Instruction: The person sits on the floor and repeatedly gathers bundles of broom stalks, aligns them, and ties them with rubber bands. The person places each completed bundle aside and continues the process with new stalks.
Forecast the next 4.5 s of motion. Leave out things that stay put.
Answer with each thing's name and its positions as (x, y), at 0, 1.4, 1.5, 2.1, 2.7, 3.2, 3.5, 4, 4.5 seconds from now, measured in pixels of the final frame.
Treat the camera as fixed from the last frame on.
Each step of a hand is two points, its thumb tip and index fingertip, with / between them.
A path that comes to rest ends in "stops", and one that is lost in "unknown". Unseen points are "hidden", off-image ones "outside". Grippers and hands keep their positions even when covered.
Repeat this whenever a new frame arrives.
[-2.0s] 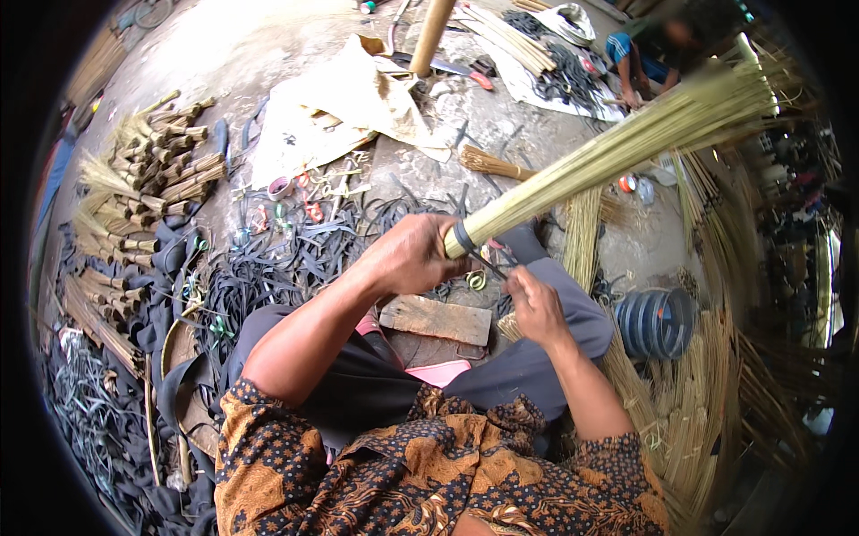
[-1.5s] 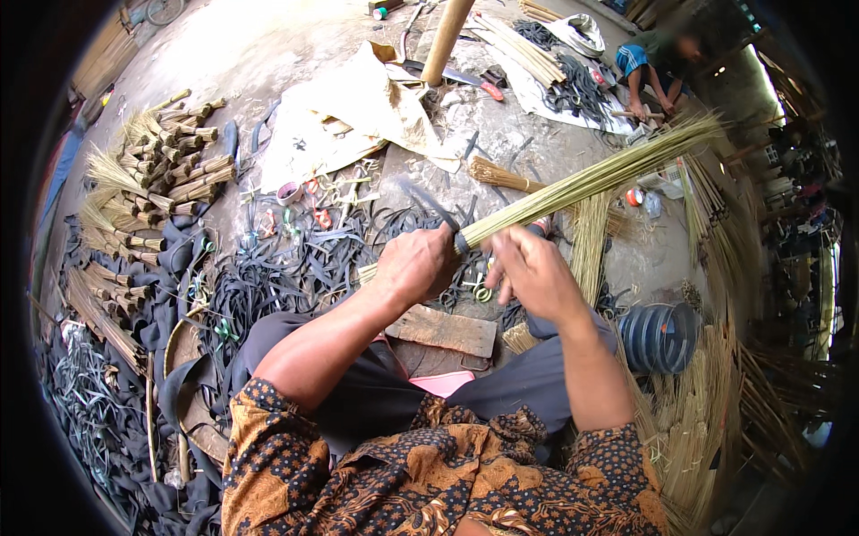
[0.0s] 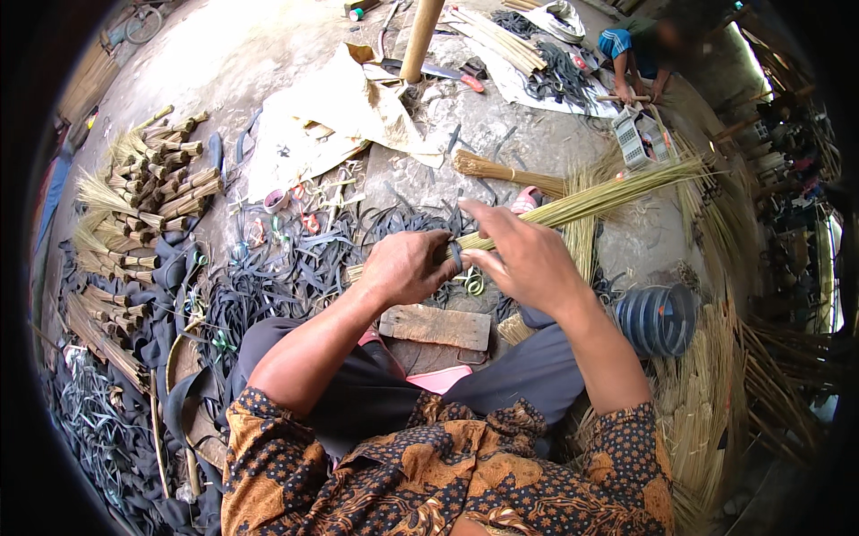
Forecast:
bundle of broom stalks: (550, 214) (511, 122) (511, 124) (437, 148) (375, 137) (391, 145) (150, 94) hidden hidden
black rubber strip: (455, 255) (449, 211) (453, 210) (456, 306) hidden hidden hidden hidden hidden
left hand: (464, 265)/(441, 253) (454, 217)/(448, 219) (460, 224)/(456, 213) (486, 234)/(473, 233) (445, 260)/(433, 281) (427, 291)/(418, 279) (185, 150)/(192, 158) (261, 204)/(259, 212) (296, 214)/(294, 221)
right hand: (475, 255)/(475, 218) (471, 221)/(481, 210) (479, 227)/(483, 207) (442, 355)/(449, 356) (520, 293)/(506, 285) (487, 315)/(486, 311) (490, 313)/(489, 310) (492, 320)/(492, 314) (617, 292)/(611, 282)

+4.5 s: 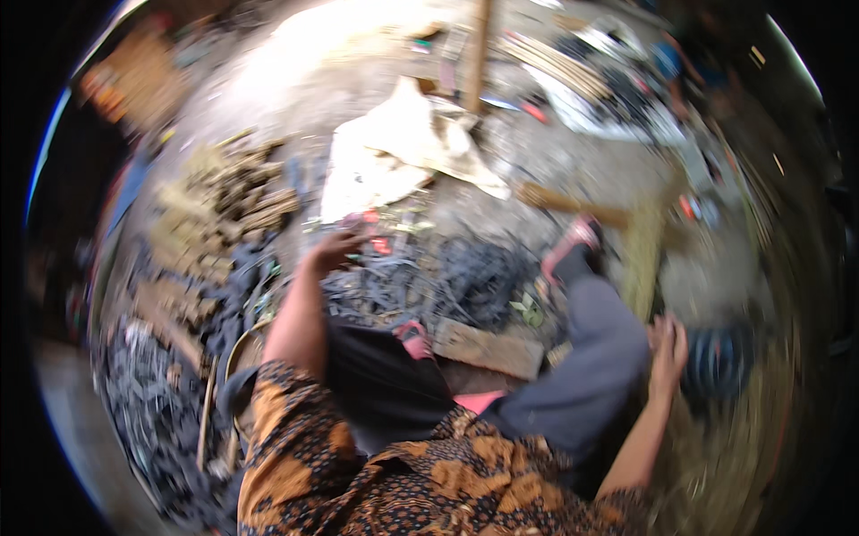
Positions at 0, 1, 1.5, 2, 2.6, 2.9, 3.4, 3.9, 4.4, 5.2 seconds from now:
bundle of broom stalks: (642, 261) (621, 307) (628, 299) (643, 292) (552, 188) (501, 175) (565, 207) (506, 217) (510, 219) (485, 278)
left hand: (364, 235)/(363, 241) (320, 235)/(322, 238) (322, 235)/(322, 239) (335, 232)/(333, 235) (623, 248)/(612, 257) (573, 220)/(563, 219) (534, 322)/(532, 308) (506, 323)/(504, 305) (521, 325)/(518, 326) (496, 337)/(498, 346)
right hand: (668, 325)/(664, 315) (609, 347)/(634, 355) (607, 356)/(630, 355) (623, 344)/(628, 344) (586, 334)/(586, 310) (518, 346)/(521, 324) (523, 254)/(518, 246) (484, 294)/(483, 290) (528, 280)/(521, 280) (493, 324)/(491, 330)

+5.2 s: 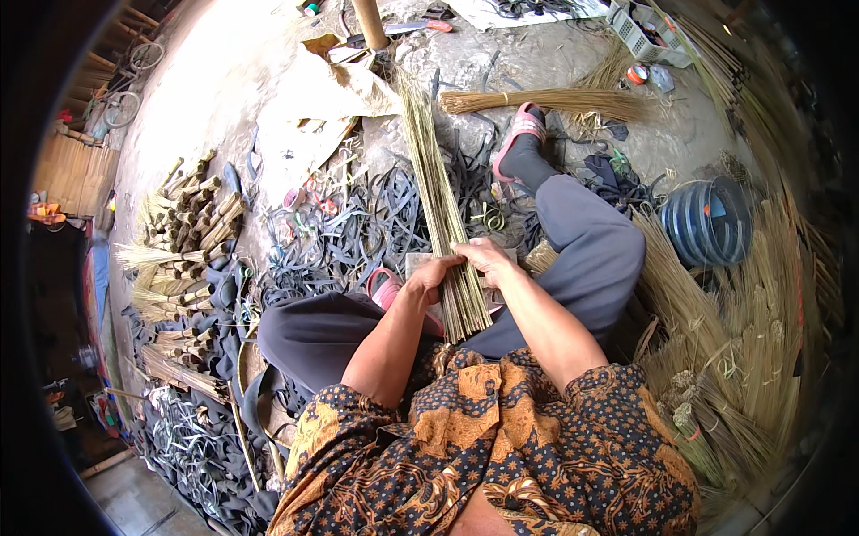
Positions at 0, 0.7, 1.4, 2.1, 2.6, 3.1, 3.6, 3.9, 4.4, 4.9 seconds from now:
bundle of broom stalks: (436, 201) (412, 171) (271, 129) (530, 115) (456, 134) (392, 153) (423, 137) (470, 130) (520, 123) (513, 100)
thin bunch of loose stalks: hidden (607, 139) (607, 172) (606, 164) stops
left hand: (462, 257)/(470, 265) (450, 240)/(441, 248) (348, 209)/(341, 202) (511, 242)/(498, 220) (468, 232)/(467, 218) (449, 237)/(439, 216) (469, 229)/(464, 210) (488, 248)/(479, 241) (512, 234)/(504, 236) (509, 252)/(501, 250)
right hand: (455, 245)/(456, 251) (602, 159)/(599, 164) (630, 217)/(639, 225) (460, 146)/(454, 144) (409, 184)/(398, 173) (402, 223)/(394, 211) (429, 217)/(424, 202) (443, 177)/(442, 170) (472, 164)/(466, 163) (472, 167)/(469, 170)

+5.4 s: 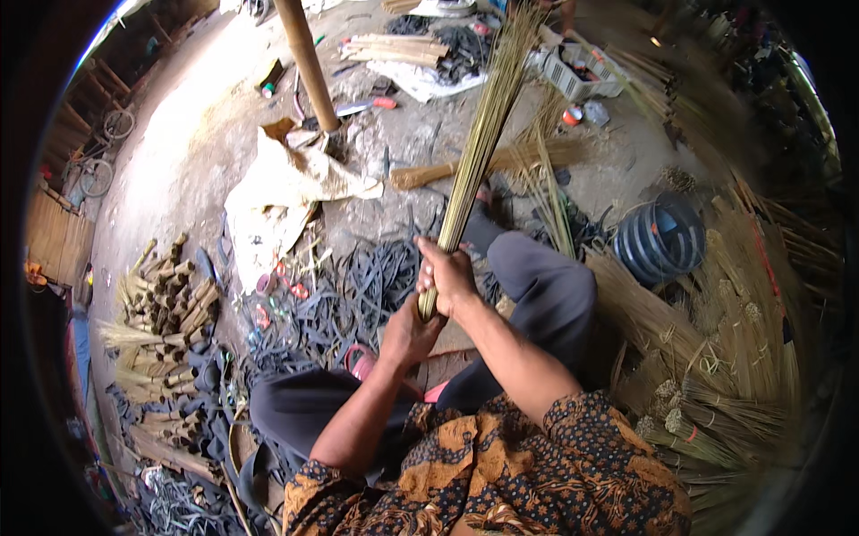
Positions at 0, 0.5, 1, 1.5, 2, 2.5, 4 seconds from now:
bundle of broom stalks: (472, 167) (356, 197) (306, 214) (319, 211) (314, 221) (337, 212) (388, 160)
small pale green coiled tie: (454, 285) (454, 285) (450, 287) (434, 286) (443, 170) (427, 176) hidden
black rubber strip: hidden hidden hidden (427, 292) (427, 292) (424, 287) (310, 300)
left hand: (438, 317)/(430, 305) (361, 267)/(345, 272) (333, 263)/(316, 281) (338, 265)/(326, 269) (335, 260)/(323, 265) (339, 267)/(326, 264) (365, 282)/(357, 273)
right hand: (421, 239)/(417, 247) (442, 246)/(443, 252) (456, 308)/(460, 304) (451, 294)/(465, 299) (470, 260)/(469, 254) (445, 295)/(444, 294) (418, 301)/(430, 307)

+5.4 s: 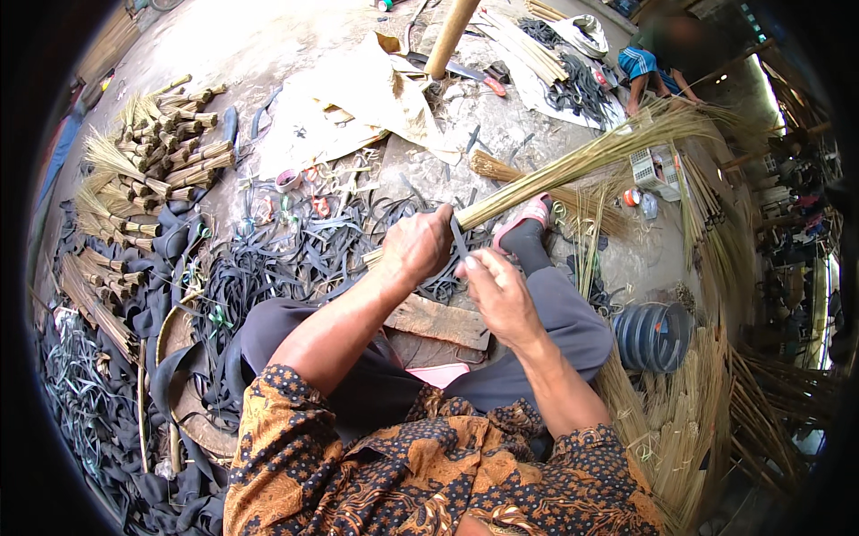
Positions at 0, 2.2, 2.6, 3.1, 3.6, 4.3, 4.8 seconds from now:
bundle of broom stalks: (550, 177) (550, 190) (527, 161) (499, 121) (518, 141) (470, 142) (492, 174)
black rubber strip: (458, 234) (462, 241) (469, 227) (476, 197) (493, 207) (551, 279) (575, 324)
left hand: (452, 242)/(441, 229) (479, 253)/(462, 236) (490, 226)/(483, 229) (466, 200)/(470, 207) (475, 216)/(474, 223) (518, 193)/(499, 207) (545, 225)/(526, 238)
right hand: (472, 259)/(461, 271) (495, 242)/(502, 240) (504, 233)/(503, 231) (476, 224)/(489, 214) (494, 217)/(505, 208) (447, 324)/(456, 326) (455, 332)/(458, 332)

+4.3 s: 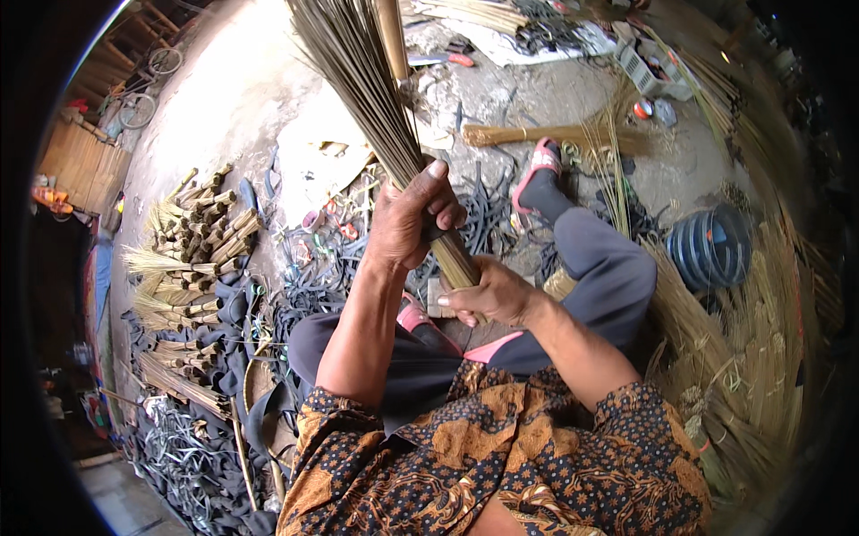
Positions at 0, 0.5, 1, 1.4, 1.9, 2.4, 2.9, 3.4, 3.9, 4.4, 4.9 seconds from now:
bundle of broom stalks: (389, 134) (426, 150) (371, 164) (370, 200) (208, 191) (140, 255) hidden hidden hidden hidden hidden
black rubber strip: (435, 230) (480, 269) hidden hidden hidden hidden hidden hidden hidden hidden hidden
stalk bundle with red tie: hidden hidden hidden hidden hidden hidden hidden (715, 464) (708, 466) (721, 467) (716, 237)
left hand: (442, 158)/(438, 177) (486, 174)/(483, 194) (460, 232)/(453, 251) (456, 276)/(449, 282) (280, 207)/(278, 210) (280, 198)/(288, 201) (377, 171)/(372, 180) (385, 155)/(386, 160) (371, 160)/(371, 163) (384, 160)/(384, 166) (538, 158)/(542, 155)
right hand: (445, 300)/(458, 300) (459, 305)/(468, 305) (509, 249)/(501, 242) (511, 266)/(510, 267) (523, 280)/(528, 275) (529, 277)/(531, 275) (684, 281)/(682, 274) (723, 486)/(720, 485) (705, 428)/(691, 444) (720, 449)/(715, 442) (659, 306)/(670, 287)

